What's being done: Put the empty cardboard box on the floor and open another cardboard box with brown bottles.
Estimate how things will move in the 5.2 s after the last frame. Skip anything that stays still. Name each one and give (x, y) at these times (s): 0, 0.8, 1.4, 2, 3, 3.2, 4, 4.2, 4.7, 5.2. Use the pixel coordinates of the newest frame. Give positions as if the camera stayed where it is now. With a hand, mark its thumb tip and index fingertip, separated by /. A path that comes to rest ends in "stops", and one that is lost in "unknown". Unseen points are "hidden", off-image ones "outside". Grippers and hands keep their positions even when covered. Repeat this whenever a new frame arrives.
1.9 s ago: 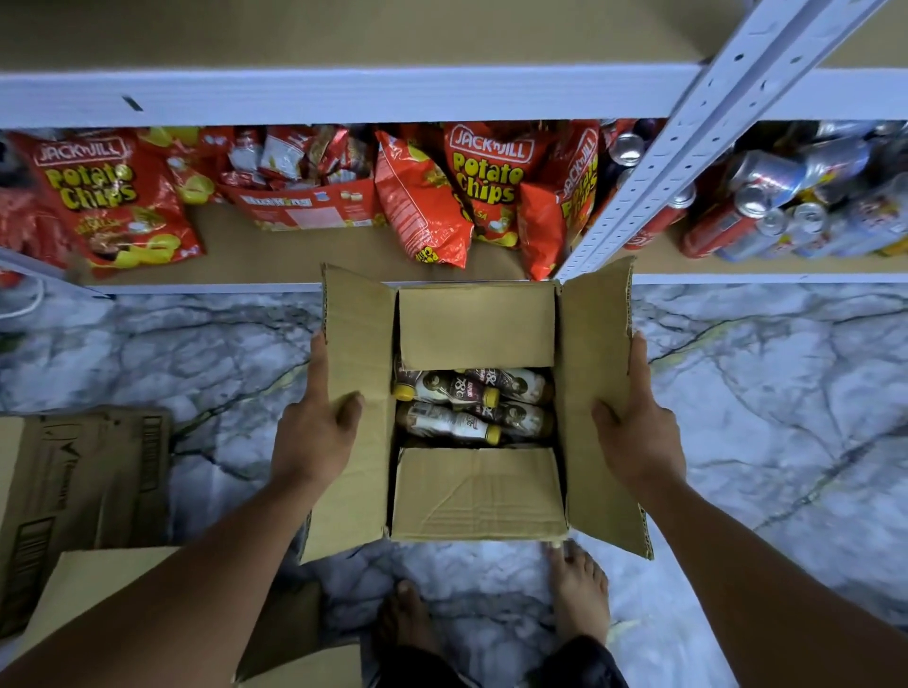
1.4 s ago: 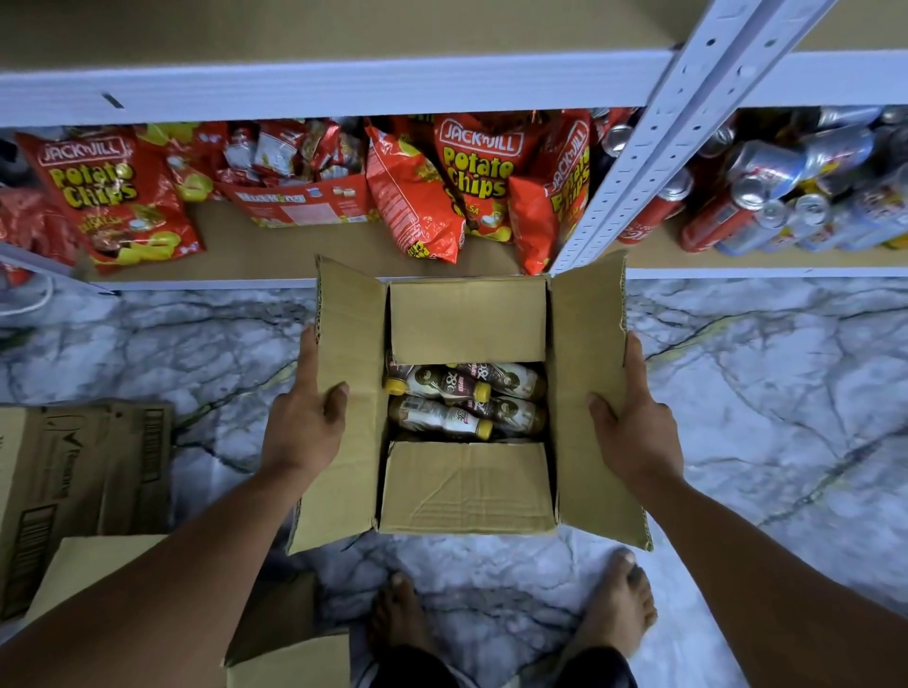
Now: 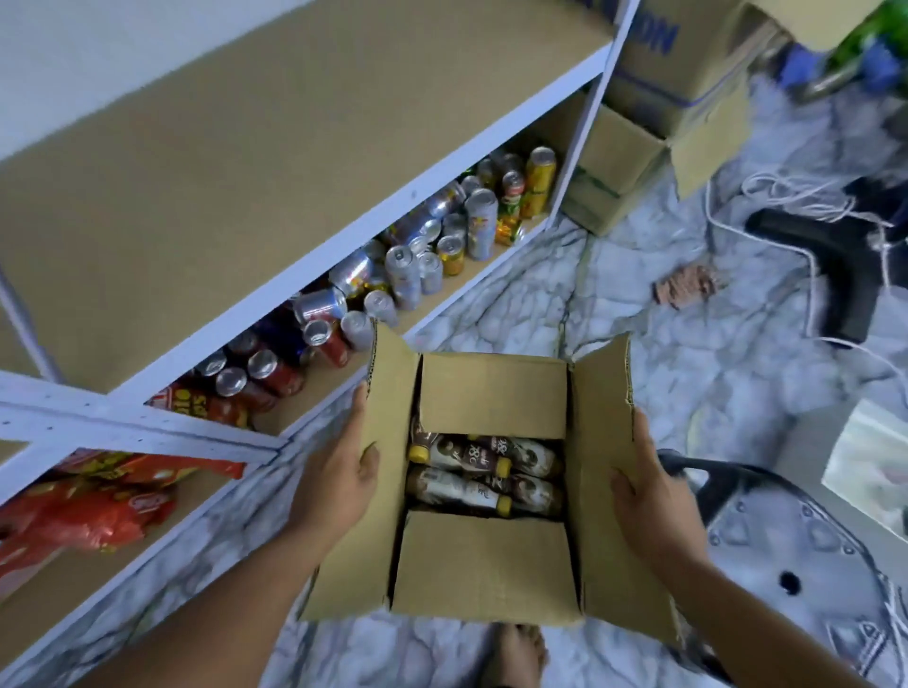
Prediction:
open cardboard box of bottles: (488, 485) (550, 364) (533, 354) (533, 357) (532, 368) (529, 378) (508, 360) (498, 350) stops
left hand: (373, 444)/(354, 382) (482, 306)/(502, 253) (473, 302)/(490, 258) (474, 303)/(479, 254) (490, 313)/(476, 277) (504, 342)/(499, 301) (483, 326)/(484, 288) (475, 317)/(476, 278) (460, 322)/(447, 298) (447, 344)/(416, 320)
right hand: (622, 480)/(642, 410) (643, 420)/(692, 382) (606, 414)/(652, 385) (614, 419)/(667, 400) (580, 395)/(630, 399) (581, 400)/(621, 403) (556, 376)/(596, 374) (541, 365)/(582, 365) (541, 372)/(583, 368) (550, 337)/(565, 327)

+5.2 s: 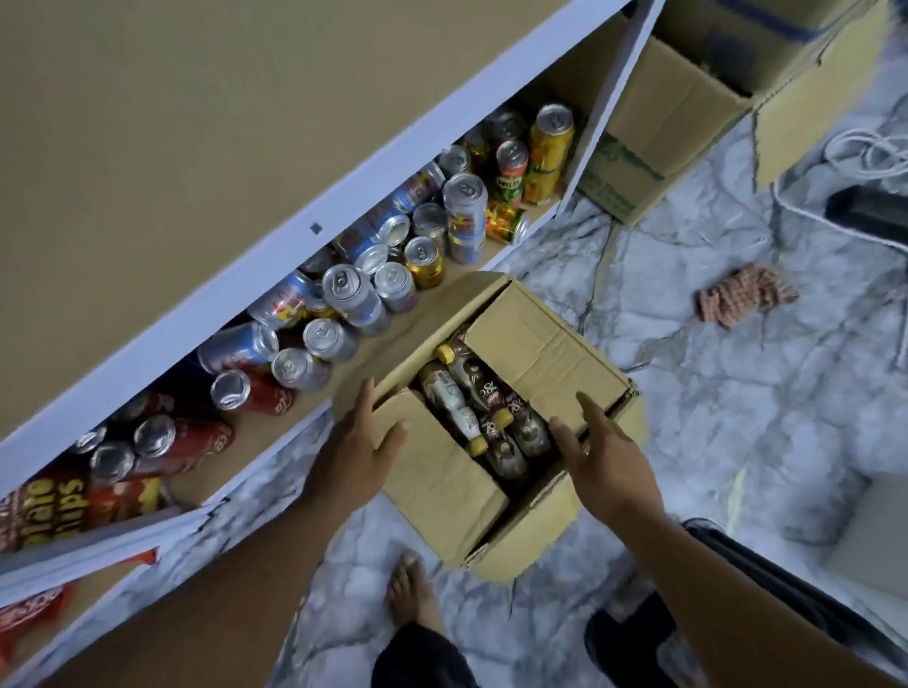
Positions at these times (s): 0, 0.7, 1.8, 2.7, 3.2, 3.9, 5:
open cardboard box of bottles: (490, 423) (473, 413) (493, 402) (496, 416) (492, 410) (497, 416) (500, 423)
left hand: (408, 419)/(367, 375) (394, 414)/(364, 397) (430, 399)/(385, 387) (392, 455)/(338, 473) (403, 459)/(344, 460) (367, 399)/(354, 403) (360, 402)/(344, 401)
right hand: (556, 421)/(578, 390) (497, 335)/(507, 293) (498, 318)/(479, 306) (529, 321)/(535, 280) (532, 327)/(528, 279) (482, 300)/(483, 293) (475, 297)/(479, 281)

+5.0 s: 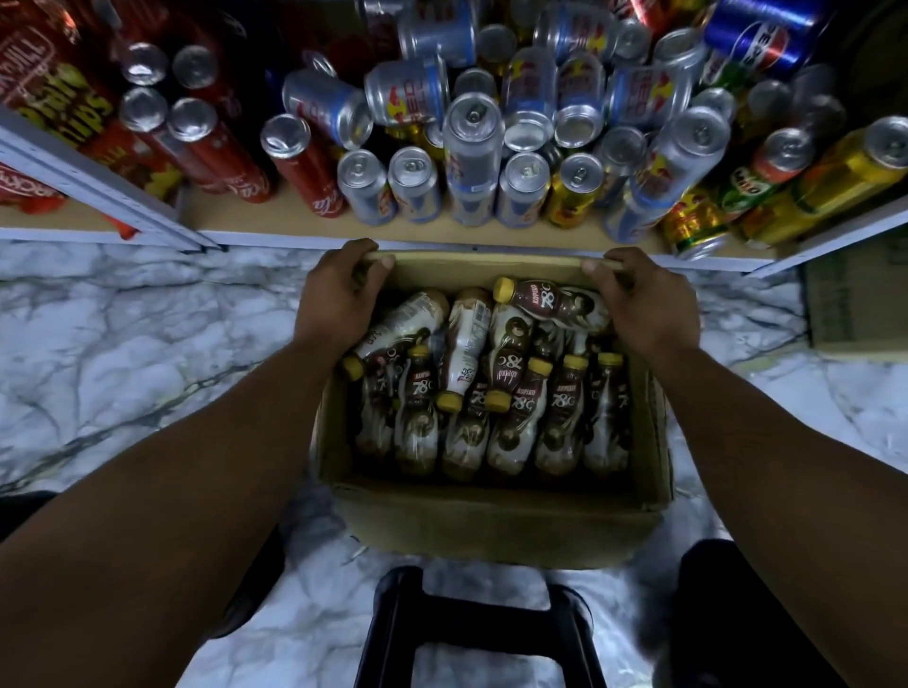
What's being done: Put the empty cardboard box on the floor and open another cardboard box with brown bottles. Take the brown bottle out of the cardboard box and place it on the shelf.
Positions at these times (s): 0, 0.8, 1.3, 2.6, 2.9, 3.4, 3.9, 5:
open cardboard box of bottles: (491, 404) (489, 427) (506, 202) stops
brown Kopiko bottle with yellow cap: (397, 332) (397, 332) (400, 310) (413, 272) (403, 235) hidden hidden hidden
brown Kopiko bottle with yellow cap: (562, 417) (562, 417) (562, 417) (566, 376) (589, 337) hidden hidden hidden
left hand: (384, 259)/(374, 247) (378, 247)/(355, 219) (393, 338)/(381, 301) (417, 260)/(391, 226) (405, 166)/(386, 152) unknown
right hand: (590, 263)/(608, 256) (609, 263)/(645, 233) (567, 341)/(584, 310) (545, 304)/(565, 295) (568, 245)/(592, 247) unknown

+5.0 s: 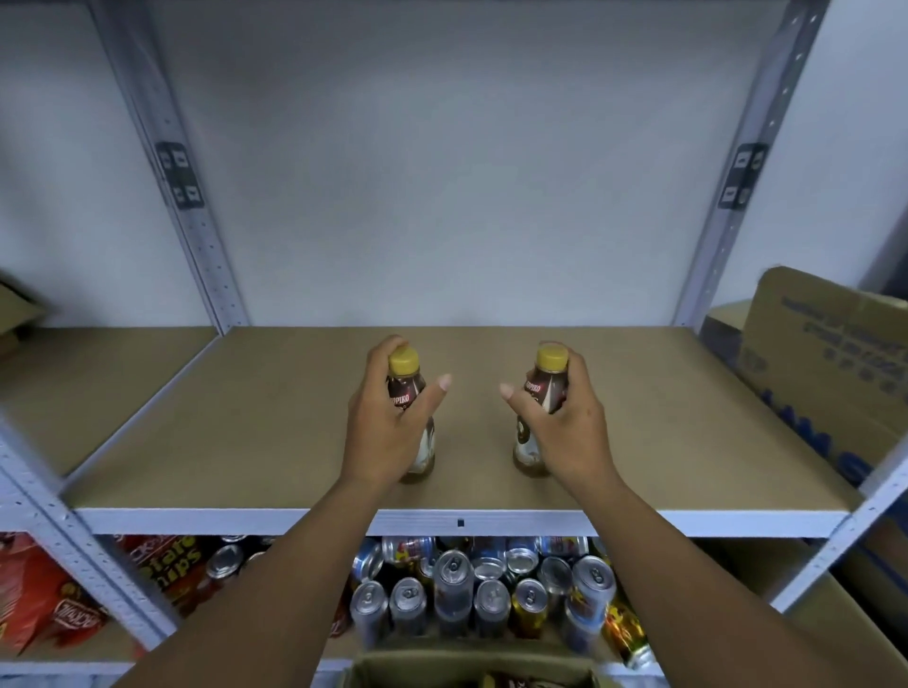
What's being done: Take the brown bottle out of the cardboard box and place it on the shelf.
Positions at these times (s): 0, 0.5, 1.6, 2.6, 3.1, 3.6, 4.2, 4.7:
brown Kopiko bottle with yellow cap: (411, 413) (407, 414) (414, 412) (439, 414) (444, 414) (444, 414) (384, 392) (266, 326)
brown Kopiko bottle with yellow cap: (541, 409) (545, 412) (537, 411) (511, 411) (491, 412) (487, 413) (424, 391) (295, 325)
left hand: (445, 380)/(411, 344) (447, 449)/(379, 375) (433, 447)/(366, 380) (453, 448)/(397, 377) (459, 450)/(406, 380) (463, 427)/(442, 327) (405, 406)/(398, 329) (289, 335)/(277, 277)
right hand: (504, 389)/(534, 355) (511, 441)/(571, 379) (531, 444)/(578, 389) (501, 449)/(542, 393) (479, 452)/(516, 398) (486, 423)/(508, 332) (440, 407)/(448, 331) (314, 332)/(314, 276)

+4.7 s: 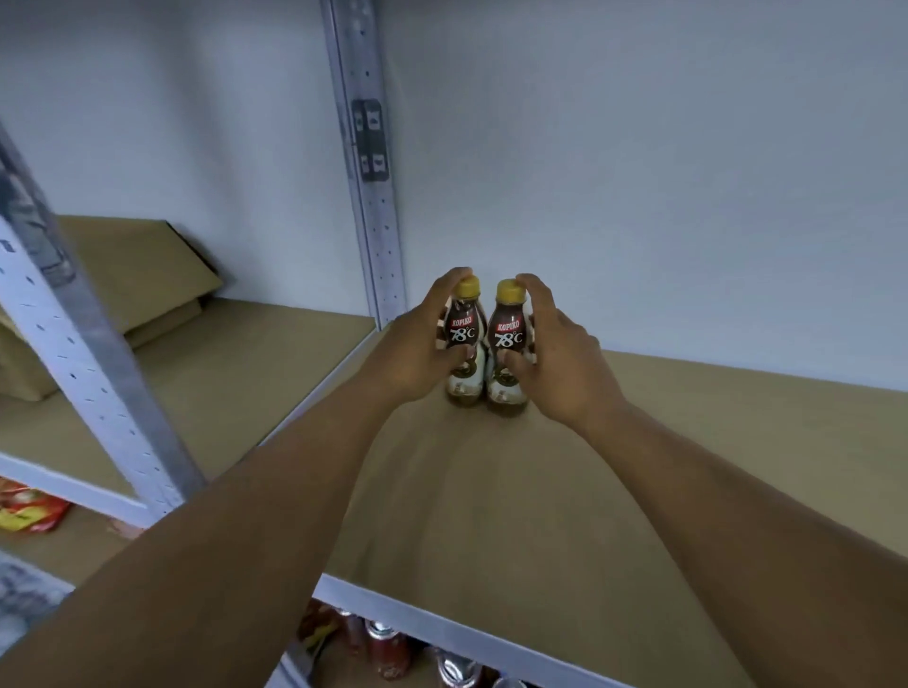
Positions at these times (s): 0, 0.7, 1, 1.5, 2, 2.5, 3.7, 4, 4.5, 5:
brown Kopiko bottle with yellow cap: (465, 342) (442, 293) (442, 293) (440, 295) (440, 292) (441, 292) (432, 296) stops
brown Kopiko bottle with yellow cap: (508, 348) (479, 295) (479, 295) (477, 297) (479, 294) (479, 293) (468, 298) stops
left hand: (470, 348)/(468, 271) (444, 297)/(437, 232) (444, 298)/(437, 233) (441, 300)/(434, 233) (440, 299)/(433, 232) (439, 302)/(430, 234) outside outside outside outside
right hand: (504, 350)/(519, 275) (472, 296)/(482, 235) (471, 297)/(482, 236) (468, 299)/(479, 236) (472, 298)/(484, 233) (467, 303)/(485, 233) outside outside outside outside

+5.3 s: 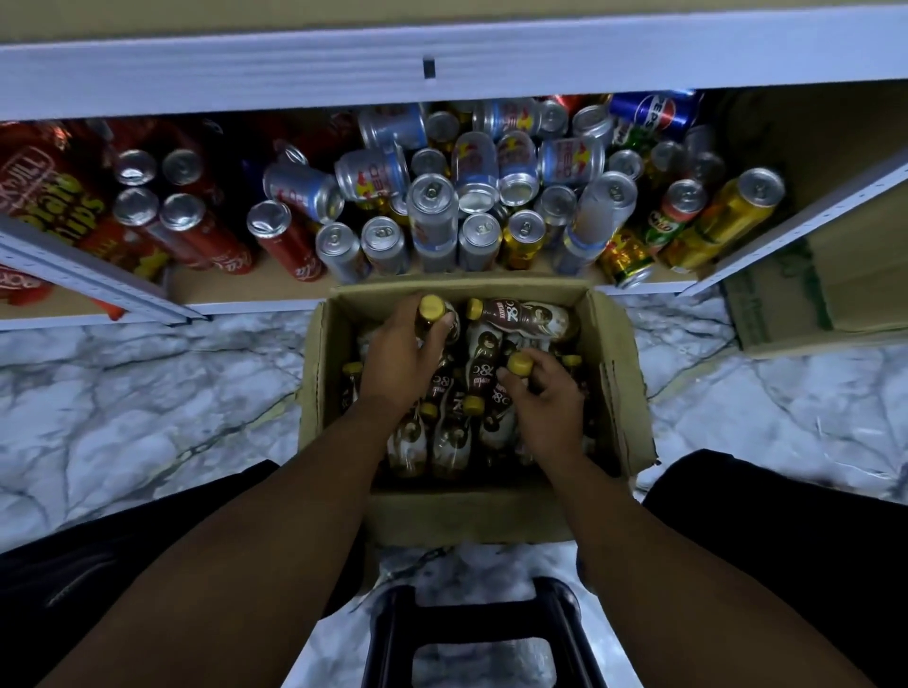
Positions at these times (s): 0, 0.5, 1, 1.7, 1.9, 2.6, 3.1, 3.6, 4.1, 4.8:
brown Kopiko bottle with yellow cap: (437, 323) (411, 326) (124, 98) outside outside outside outside outside outside outside
brown Kopiko bottle with yellow cap: (505, 404) (532, 357) hidden hidden outside outside outside outside outside outside
left hand: (447, 316)/(433, 300) (423, 271)/(406, 242) unknown
right hand: (502, 377)/(516, 355) (536, 296)/(547, 277) unknown

